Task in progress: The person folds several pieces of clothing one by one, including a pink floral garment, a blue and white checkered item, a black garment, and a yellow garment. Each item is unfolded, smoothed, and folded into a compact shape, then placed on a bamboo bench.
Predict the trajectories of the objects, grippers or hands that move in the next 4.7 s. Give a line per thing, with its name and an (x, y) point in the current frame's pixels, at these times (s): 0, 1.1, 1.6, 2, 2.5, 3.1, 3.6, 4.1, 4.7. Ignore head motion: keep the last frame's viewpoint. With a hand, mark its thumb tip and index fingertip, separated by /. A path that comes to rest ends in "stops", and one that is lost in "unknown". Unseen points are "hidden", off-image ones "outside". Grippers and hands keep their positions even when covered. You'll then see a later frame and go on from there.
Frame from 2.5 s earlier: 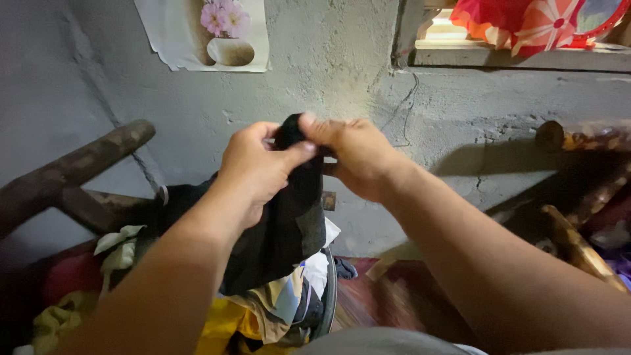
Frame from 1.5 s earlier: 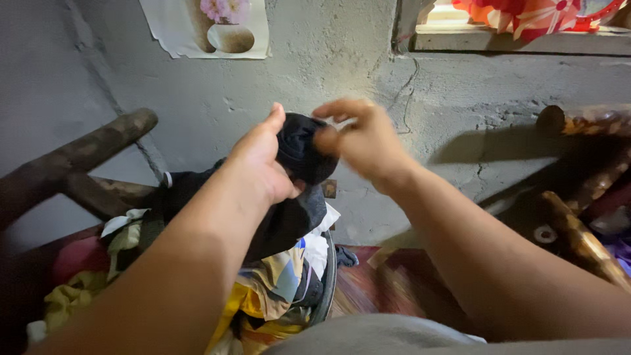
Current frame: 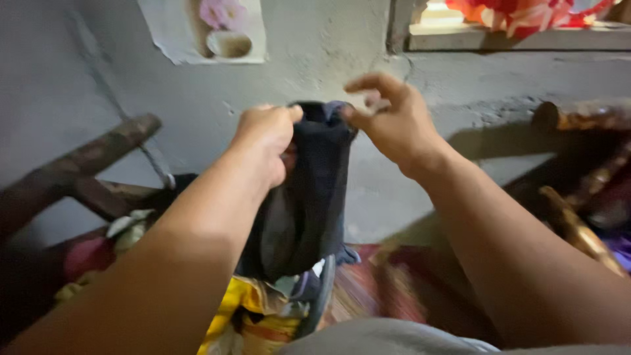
black garment with gray trim: (306, 202) (322, 243) (304, 248) (290, 242) (289, 239) (306, 238) (297, 249) stops
left hand: (300, 110)/(298, 116) (345, 147)/(338, 141) (331, 153)/(309, 158) (308, 172)/(306, 153) (276, 158)/(294, 134) (302, 188)/(306, 171) (301, 182)/(319, 160) (292, 168)/(299, 164) (315, 178)/(321, 161)
right hand: (343, 116)/(343, 107) (371, 119)/(356, 120) (358, 152)/(350, 144) (335, 163)/(327, 155) (309, 175)/(305, 171) (314, 138)/(315, 161) (336, 178)/(318, 162) (353, 178)/(337, 175) (349, 169)/(342, 163)

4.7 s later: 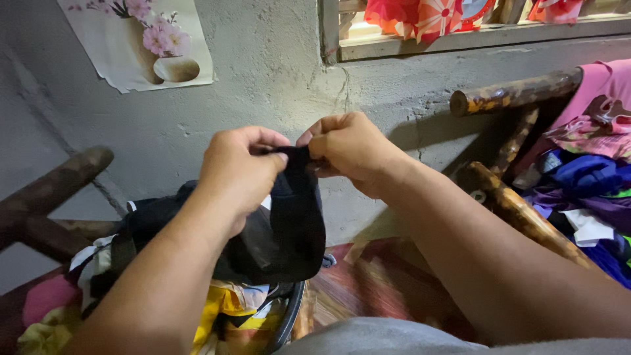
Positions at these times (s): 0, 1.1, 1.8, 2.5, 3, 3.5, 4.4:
black garment with gray trim: (278, 227) (284, 147) (225, 165) (243, 183) (231, 231) (225, 202) (205, 253)
left hand: (283, 161)/(287, 146) (207, 182)/(198, 175) (228, 212)/(192, 189) (100, 138)/(115, 136) (224, 144)/(211, 114) (155, 98)/(165, 79) (172, 218)/(163, 193)
right hand: (312, 151)/(305, 147) (409, 35)/(389, 52) (256, 91)/(244, 88) (345, 49)/(328, 49) (244, 136)/(238, 132) (242, 85)/(236, 99) (230, 200)/(214, 191)

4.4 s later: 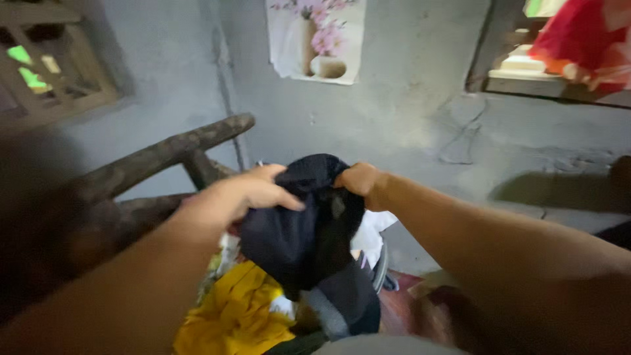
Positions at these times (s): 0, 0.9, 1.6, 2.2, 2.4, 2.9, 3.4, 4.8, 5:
black garment with gray trim: (311, 237) (305, 243) (319, 248) (301, 249) (297, 237) (312, 221) (324, 230) (300, 210) (310, 217)
left hand: (301, 197)/(297, 174) (311, 152)/(324, 180) (314, 181)/(300, 171) (282, 142)/(282, 147) (269, 138)/(278, 148) (280, 135)/(264, 140) (318, 181)/(311, 176) (270, 84)/(267, 82) (315, 96)/(294, 83)
right hand: (343, 198)/(331, 186) (315, 203)/(316, 181) (334, 173)/(330, 181) (314, 190)/(305, 184) (338, 148)/(334, 152) (357, 126)/(335, 138) (355, 118)/(331, 128) (330, 121)/(332, 117) (323, 105)/(315, 106)

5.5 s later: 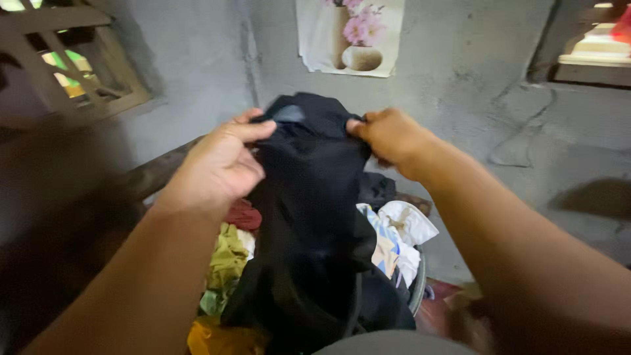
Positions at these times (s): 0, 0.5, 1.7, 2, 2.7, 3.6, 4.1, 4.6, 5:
black garment with gray trim: (314, 222) (296, 249) (283, 228) (286, 224) (305, 226) (309, 218) (291, 200) (276, 261) (277, 249)
left hand: (272, 127)/(264, 110) (268, 160)/(243, 133) (278, 154)/(271, 139) (248, 133)/(252, 131) (261, 144)/(259, 150) (279, 176)/(275, 144) (239, 209)/(237, 198) (221, 225)/(227, 215) (220, 196)/(220, 191)
right hand: (349, 120)/(355, 125) (276, 151)/(285, 153) (293, 89)/(288, 99) (318, 125)/(317, 91) (317, 186)/(294, 156) (320, 172)/(311, 167) (362, 139)/(363, 140) (339, 214)/(323, 206) (309, 231)/(305, 219)

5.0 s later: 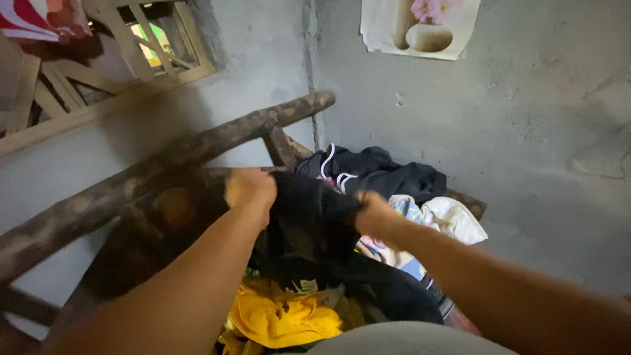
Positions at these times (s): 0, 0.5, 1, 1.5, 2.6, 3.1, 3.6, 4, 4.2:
black garment with gray trim: (314, 232) (298, 240) (311, 210) (313, 182) (346, 225) (340, 215) (344, 227) (357, 204) (355, 193)
left hand: (263, 175)/(264, 170) (288, 189)/(279, 187) (307, 152)/(317, 151) (285, 79)/(283, 84) (333, 149)/(339, 156) (284, 154)/(307, 151) (307, 147)/(317, 144) (331, 216)/(320, 189) (299, 206)/(301, 206)
right hand: (347, 218)/(343, 205) (292, 162)/(291, 168) (336, 189)/(326, 166) (370, 188)/(365, 172) (362, 143)/(339, 163) (354, 158)/(357, 138) (359, 184)/(347, 156) (363, 126)/(356, 129) (398, 66)/(392, 72)

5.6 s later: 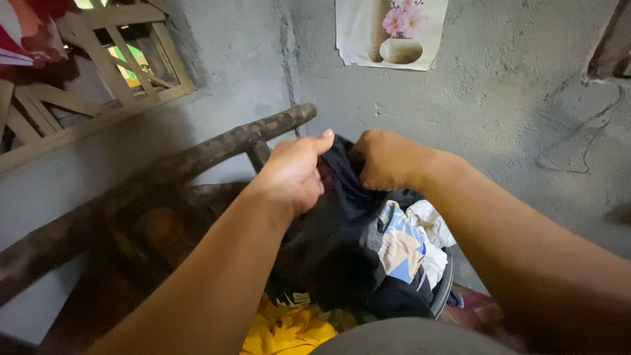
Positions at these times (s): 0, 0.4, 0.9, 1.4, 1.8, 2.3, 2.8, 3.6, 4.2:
black garment with gray trim: (333, 242) (335, 241) (348, 235) (335, 214) (335, 250) (339, 246) (330, 239) (338, 207) (343, 225)
left hand: (329, 126)/(334, 135) (333, 123)/(338, 124) (352, 223)/(337, 189) (318, 158)/(310, 154) (341, 177)/(330, 160) (335, 172)/(336, 174) (316, 191)/(312, 180) (260, 92)/(267, 99) (321, 123)/(317, 128)
right hand: (371, 176)/(357, 167) (367, 185)/(358, 182) (380, 124)/(370, 128) (404, 105)/(391, 114) (358, 157)/(346, 170) (367, 142)/(349, 162) (362, 154)/(344, 161) (422, 163)/(423, 147) (353, 127)/(346, 134)

